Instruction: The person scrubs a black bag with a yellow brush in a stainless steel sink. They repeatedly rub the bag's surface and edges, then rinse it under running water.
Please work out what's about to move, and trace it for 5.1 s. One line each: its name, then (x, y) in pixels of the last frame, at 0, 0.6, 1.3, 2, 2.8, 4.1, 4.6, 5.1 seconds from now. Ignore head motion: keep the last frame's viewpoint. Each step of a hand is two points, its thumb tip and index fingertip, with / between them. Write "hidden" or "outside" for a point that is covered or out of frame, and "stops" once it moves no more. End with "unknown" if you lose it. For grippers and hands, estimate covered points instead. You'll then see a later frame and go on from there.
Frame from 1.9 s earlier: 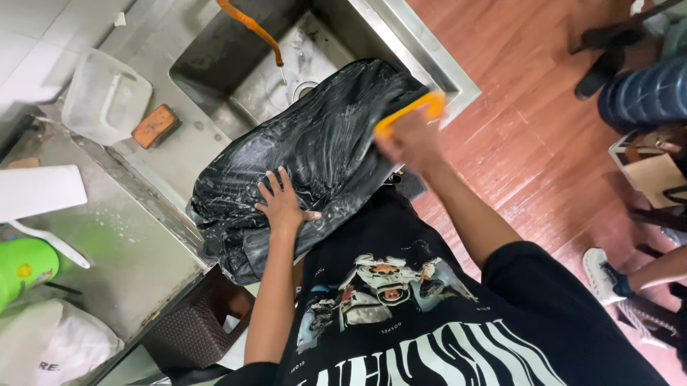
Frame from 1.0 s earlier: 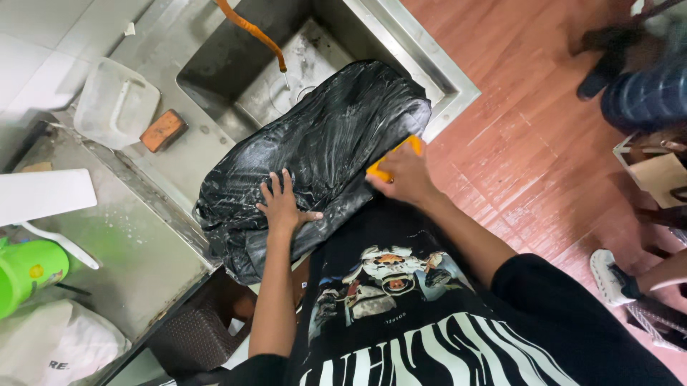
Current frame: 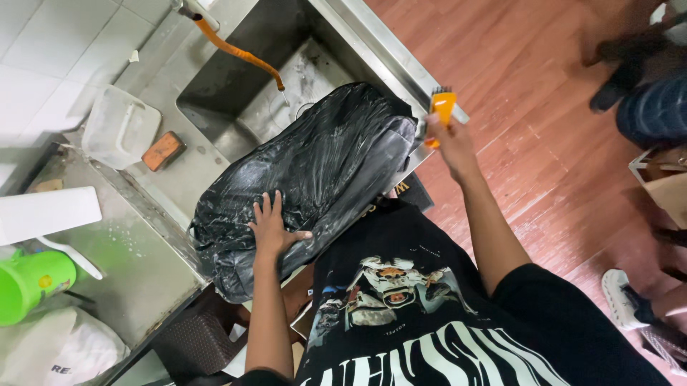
black bag: (304, 180) (303, 184) (355, 97) (328, 116) (326, 138) (320, 135) (315, 142) (263, 167)
yellow scrub brush: (440, 114) (402, 109) (482, 43) (347, 157) (382, 100) (358, 83) (362, 61) (120, 140)
left hand: (312, 237)/(277, 191) (269, 213)/(244, 203) (274, 117)/(241, 111) (316, 193)/(329, 197) (341, 197)/(326, 188) (345, 189)/(332, 186) (333, 200)/(317, 197) (312, 212)/(299, 182)
right hand: (428, 114)/(427, 122) (396, 135)/(393, 116) (446, 88)/(459, 75) (345, 192)/(343, 178) (371, 115)/(389, 111) (336, 113)/(351, 99) (351, 63)/(368, 55) (112, 134)/(137, 125)

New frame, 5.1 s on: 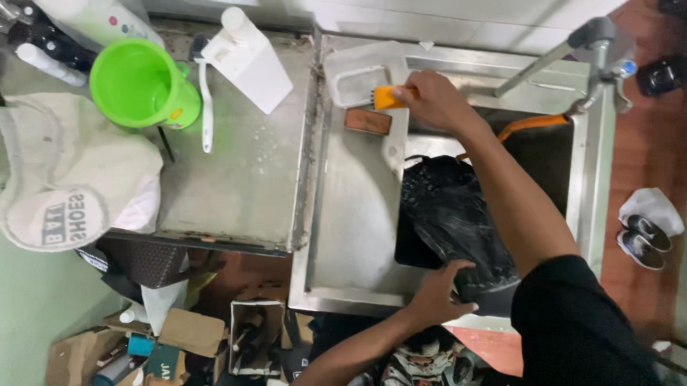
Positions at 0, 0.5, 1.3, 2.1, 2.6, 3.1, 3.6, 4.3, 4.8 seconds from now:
black bag: (456, 225) (428, 212) (500, 231) (500, 228) (501, 227) (485, 226) stops
yellow scrub brush: (389, 98) (343, 87) (590, 267) (489, 280) (482, 283) (529, 277) (551, 257) (526, 251) (550, 242)
left hand: (478, 306)/(474, 265) (455, 299)/(457, 269) (502, 277)/(478, 264) (470, 250)/(468, 258) (469, 253)/(466, 249) (459, 273)/(450, 259) (460, 275)/(450, 253) (448, 285)/(441, 268) (450, 283)/(440, 262)
right hand: (393, 89)/(414, 103) (336, 83)/(351, 79) (576, 268)/(605, 275) (465, 284)/(487, 285) (453, 291)/(477, 295) (515, 273)/(534, 284) (519, 257)/(545, 264) (494, 263)/(520, 259) (514, 247)/(544, 246)

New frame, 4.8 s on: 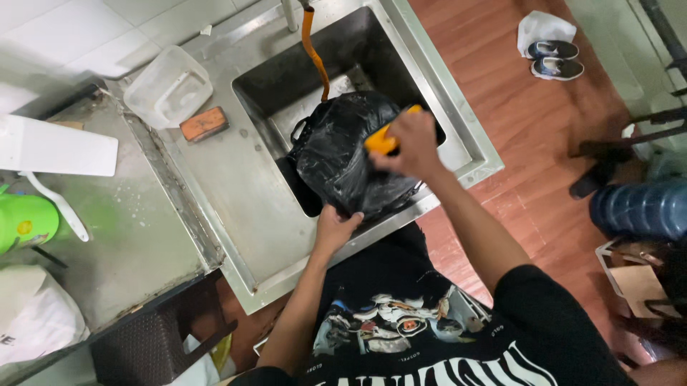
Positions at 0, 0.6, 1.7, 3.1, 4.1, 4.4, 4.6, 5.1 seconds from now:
black bag: (354, 155) (354, 163) (347, 167) (287, 179) (281, 180) (280, 179) (281, 177) (281, 173)
yellow scrub brush: (391, 131) (401, 124) (425, 126) hidden (378, 202) (338, 185) (306, 204) (290, 213)
left hand: (361, 217)/(349, 206) (364, 223)/(354, 216) (333, 223)/(325, 215) (280, 236)/(277, 219) (291, 229)/(285, 216) (289, 230)/(277, 221) (283, 229)/(270, 221) (270, 226)/(266, 219)
right hand: (369, 154)/(390, 137) (386, 132)/(412, 118) (415, 127)/(425, 138) (320, 220)/(341, 219) (394, 202)/(388, 191) (332, 187)/(348, 187) (297, 215)/(318, 203) (279, 230)/(304, 213)

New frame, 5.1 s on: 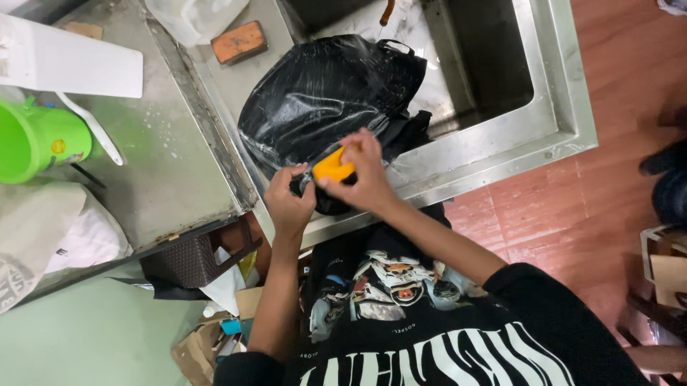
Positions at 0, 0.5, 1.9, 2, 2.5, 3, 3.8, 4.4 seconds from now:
black bag: (328, 116) (325, 116) (344, 125) (341, 124) (336, 113) (418, 111) (408, 115) (426, 105)
yellow scrub brush: (334, 165) (330, 167) (426, 174) (465, 169) (534, 205) (538, 112) (480, 83) (445, 96)
left hand: (310, 176)/(306, 169) (321, 192)/(320, 192) (388, 176)/(376, 150) (402, 148)/(392, 122) (387, 109)/(376, 108) (400, 137)/(389, 132) (404, 134)/(409, 120) (411, 117)/(414, 108)
right hand: (320, 183)/(348, 167) (319, 186)/(337, 155) (411, 183)/(434, 175) (459, 169)/(475, 177) (554, 204)/(535, 210) (533, 120)/(539, 125) (447, 97)/(465, 97) (410, 119)/(430, 113)

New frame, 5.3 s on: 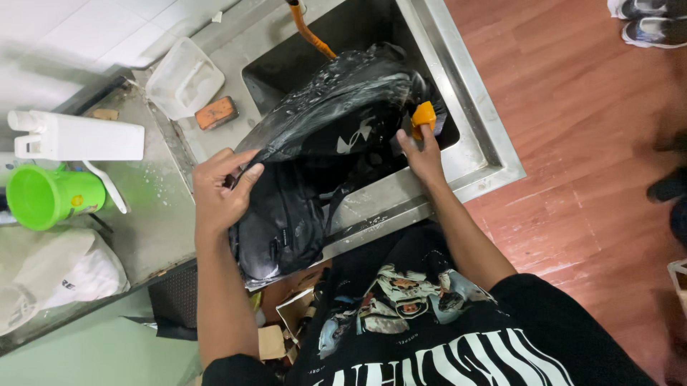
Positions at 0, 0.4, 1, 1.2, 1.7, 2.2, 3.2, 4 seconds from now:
black bag: (320, 155) (323, 153) (359, 140) (371, 139) (369, 145) (362, 160) (357, 162) (361, 153)
yellow scrub brush: (423, 118) (421, 122) (503, 113) (517, 113) (521, 117) (425, 196) (398, 193) (357, 202)
left hand: (259, 162)/(260, 152) (273, 165)/(274, 153) (319, 140)/(277, 108) (299, 171)/(278, 161) (349, 230)/(355, 216) (353, 251)/(353, 244) (335, 246)/(303, 205) (332, 246)/(297, 205)
right hand: (395, 129)/(421, 117) (377, 140)/(409, 116) (482, 134)/(497, 129) (489, 137)/(511, 129) (485, 142)/(512, 130) (395, 207)/(419, 203) (369, 205)/(396, 189) (334, 217)/(355, 201)

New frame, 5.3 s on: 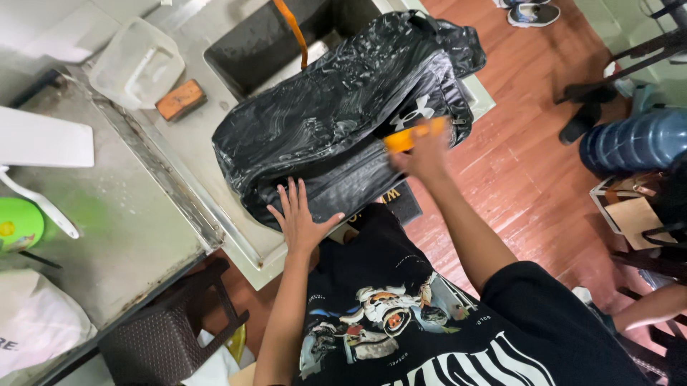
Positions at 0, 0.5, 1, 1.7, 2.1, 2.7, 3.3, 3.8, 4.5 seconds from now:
black bag: (343, 123) (343, 124) (348, 125) (348, 123) (356, 120) stops
yellow scrub brush: (414, 135) (406, 122) (390, 141) (409, 129) (302, 195) (324, 159) (367, 108) (306, 177) (303, 185)
left hand: (343, 216)/(301, 179) (343, 216)/(302, 179) (343, 217)/(302, 181) (312, 201)/(292, 170) (260, 163)/(253, 171) (264, 167)/(268, 177) (268, 170)/(267, 179) (265, 160)/(265, 173) (261, 158)/(262, 171)
right hand: (391, 154)/(411, 137) (388, 141)/(401, 123) (372, 167)/(386, 145) (384, 147)/(397, 134) (295, 218)/(301, 199) (308, 178)/(323, 172) (345, 120)/(361, 110) (286, 199)/(301, 192) (281, 209)/(298, 203)

